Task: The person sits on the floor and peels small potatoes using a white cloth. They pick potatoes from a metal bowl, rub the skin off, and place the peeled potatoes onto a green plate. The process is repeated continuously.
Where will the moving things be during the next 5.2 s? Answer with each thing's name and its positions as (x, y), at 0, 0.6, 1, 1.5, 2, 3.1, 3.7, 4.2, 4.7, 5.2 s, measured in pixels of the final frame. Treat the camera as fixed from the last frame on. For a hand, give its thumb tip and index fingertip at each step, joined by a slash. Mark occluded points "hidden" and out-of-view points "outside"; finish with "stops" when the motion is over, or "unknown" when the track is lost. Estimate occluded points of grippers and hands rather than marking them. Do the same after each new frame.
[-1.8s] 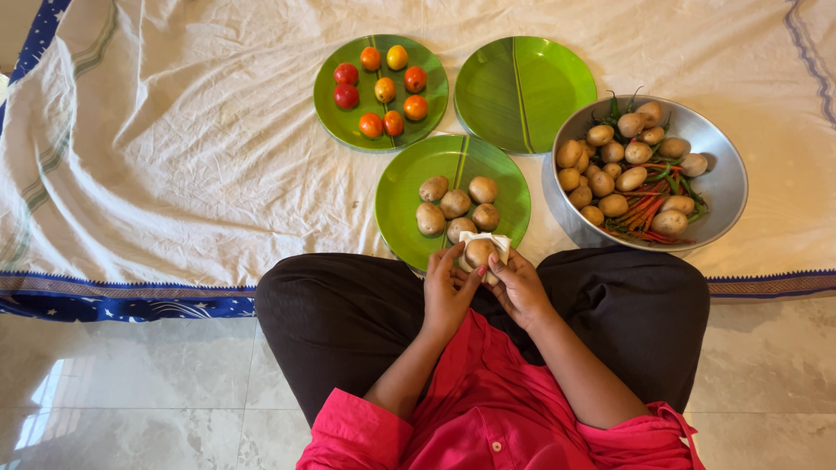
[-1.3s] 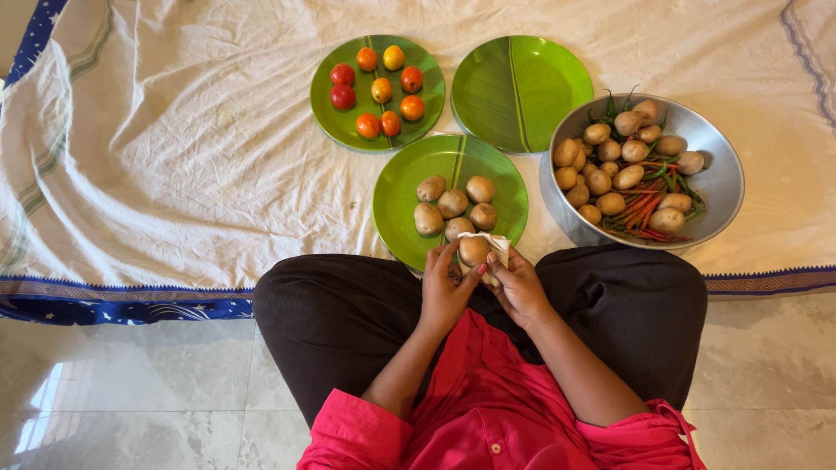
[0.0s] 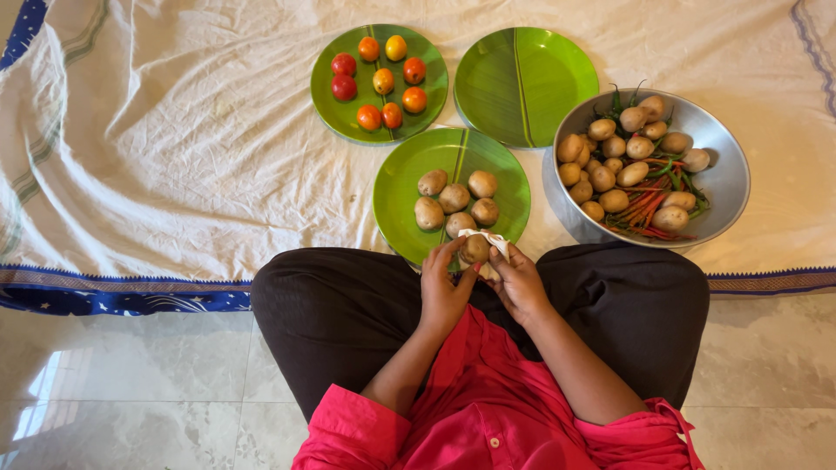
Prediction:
left hand: (476, 267)/(462, 239) (479, 281)/(478, 243) (476, 265)/(462, 241) (468, 267)/(458, 245) (475, 266)/(462, 243) (479, 266)/(465, 241) (480, 266)/(455, 239) (462, 275)/(472, 242) (470, 271)/(451, 236) (469, 274)/(467, 248)
right hand: (495, 251)/(484, 238) (488, 252)/(482, 242) (495, 248)/(480, 242) (489, 252)/(480, 241) (489, 250)/(479, 242) (494, 249)/(482, 241) (492, 249)/(484, 239) (483, 253)/(467, 243) (486, 250)/(474, 241) (485, 251)/(475, 241)

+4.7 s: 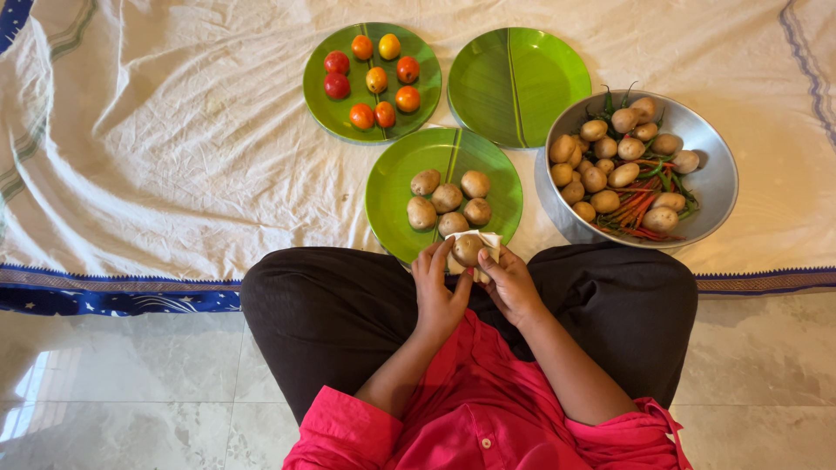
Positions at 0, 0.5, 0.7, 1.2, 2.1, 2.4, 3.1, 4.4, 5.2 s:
left hand: (468, 272)/(450, 237) (468, 275)/(466, 249) (465, 278)/(469, 248) (471, 267)/(457, 242) (459, 273)/(472, 251) (464, 269)/(452, 242) (469, 273)/(466, 239) (469, 272)/(462, 244) (465, 272)/(469, 251)

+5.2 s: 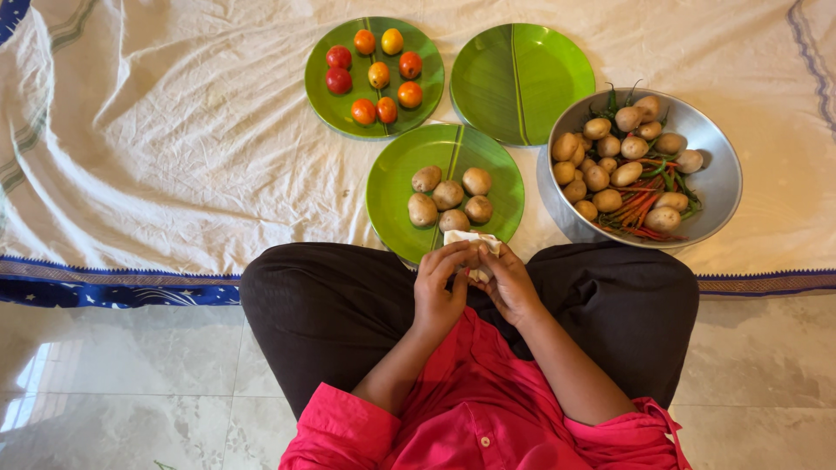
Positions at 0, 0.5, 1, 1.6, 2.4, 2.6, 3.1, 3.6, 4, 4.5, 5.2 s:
small round potato: (473, 255) (464, 254) (465, 253) (464, 253) (469, 249) (466, 251) (467, 257) (450, 259) (435, 204) (446, 164) (451, 164)
small white cloth: (482, 240) (481, 242) (481, 241) (484, 248) (488, 242) (487, 247) (477, 247) (478, 260) (516, 242) (518, 252) (515, 245)
left hand: (464, 271)/(469, 250) (468, 271)/(457, 242) (472, 269)/(456, 241) (473, 268)/(460, 248) (466, 263)/(447, 242) (472, 266)/(452, 238) (475, 275)/(465, 243) (464, 261)/(448, 241) (451, 201)/(417, 188) (454, 165)/(442, 147) (458, 174)/(450, 146)
right hand: (487, 247)/(476, 236) (478, 254)/(469, 239) (485, 248)/(470, 242) (486, 245)/(470, 242) (491, 245)/(473, 237) (487, 247)/(471, 242) (477, 251)/(462, 248) (475, 256)/(474, 250) (526, 241)/(525, 222) (520, 250)/(518, 235) (524, 242)/(522, 226)

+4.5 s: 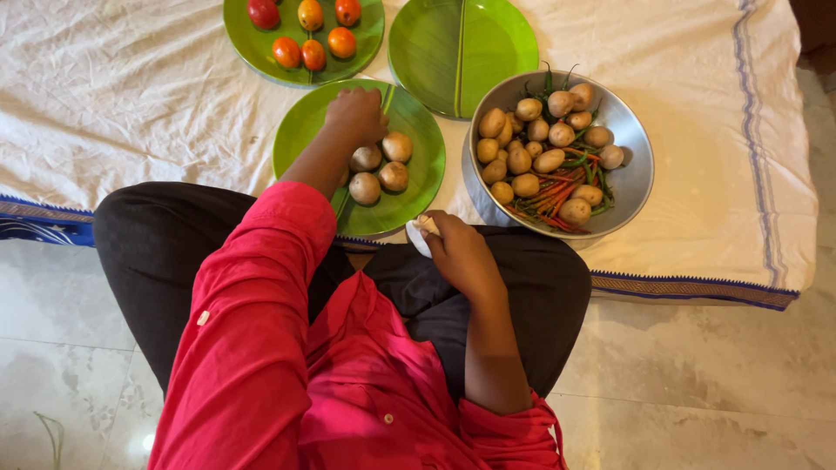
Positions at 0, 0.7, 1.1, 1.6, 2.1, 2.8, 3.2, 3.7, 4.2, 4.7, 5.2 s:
small oval potato: (575, 211) (575, 211) (575, 211) (575, 211) (575, 211) (575, 211) (575, 211) (575, 211) (575, 211) (495, 219) (412, 228)
small white cloth: (422, 232) (422, 224) (412, 215) (396, 224) (368, 223) (363, 238) (371, 237) (414, 228) (591, 184) (562, 190) (435, 238)
left hand: (385, 127)/(375, 105) (388, 138)/(386, 106) (400, 176)/(404, 158) (384, 221)/(385, 215) (367, 225)/(366, 222) (360, 236)/(356, 210) (365, 236)/(352, 202) (346, 224)/(337, 199) (336, 224)/(332, 208) (334, 227)/(332, 215) (364, 239)/(357, 213)
right hand: (424, 231)/(426, 214) (430, 222)/(434, 205) (440, 201)/(426, 191) (415, 214)/(423, 184) (365, 238)/(381, 200) (361, 245)/(364, 217) (369, 227)/(358, 206) (415, 230)/(403, 208) (621, 171)/(628, 174) (553, 204)/(574, 188) (416, 237)/(421, 213)

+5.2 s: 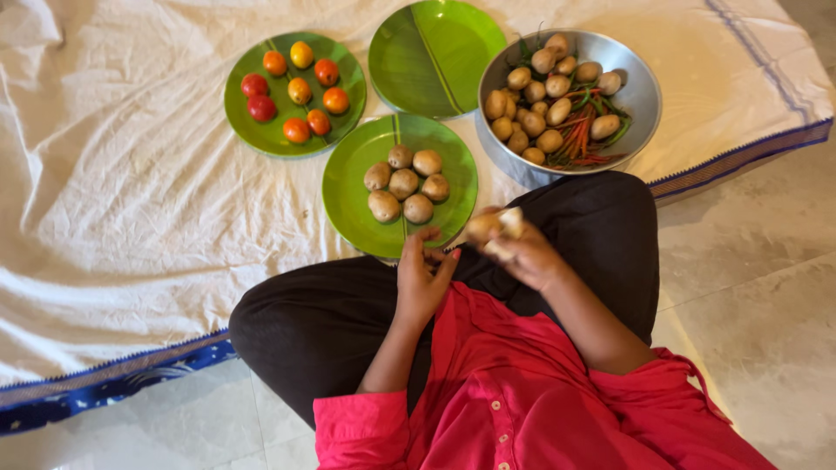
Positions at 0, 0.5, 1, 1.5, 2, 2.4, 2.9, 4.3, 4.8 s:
small oval potato: (483, 228) (461, 235) (463, 243) (477, 248) (469, 240) (468, 241) (466, 243) (462, 233) (450, 229)
small white cloth: (508, 227) (489, 242) (490, 242) (487, 244) (490, 237) (490, 238) (480, 231) (475, 226) (471, 229)
left hand: (455, 254)/(438, 235) (465, 243)/(442, 221) (475, 252)/(457, 231) (486, 260)/(464, 235) (477, 255)/(454, 230) (479, 254)/(455, 230) (476, 253)/(460, 225) (461, 252)/(446, 226) (455, 247)/(430, 222)
right hand: (493, 233)/(484, 213) (480, 235)/(463, 221) (481, 234)/(461, 222) (482, 226)/(462, 227) (479, 229)/(465, 227) (484, 225)/(465, 228) (470, 231)/(456, 222) (461, 233)/(451, 212) (461, 230)/(448, 224)

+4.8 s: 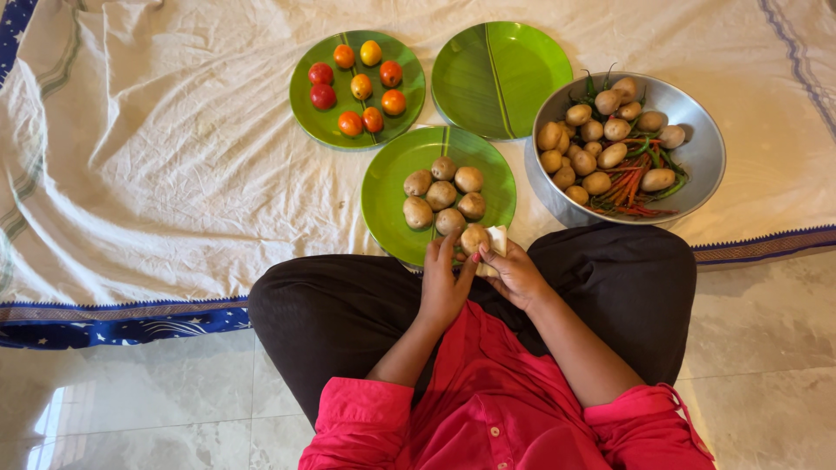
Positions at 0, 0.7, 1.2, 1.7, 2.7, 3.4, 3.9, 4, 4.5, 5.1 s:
small oval potato: (474, 239) (475, 254) (471, 241) (475, 257) (477, 251) stops
left hand: (475, 258)/(456, 228) (480, 266)/(472, 239) (471, 254)/(456, 232) (483, 265)/(477, 242) (483, 265)/(473, 238) (479, 268)/(472, 233) stops

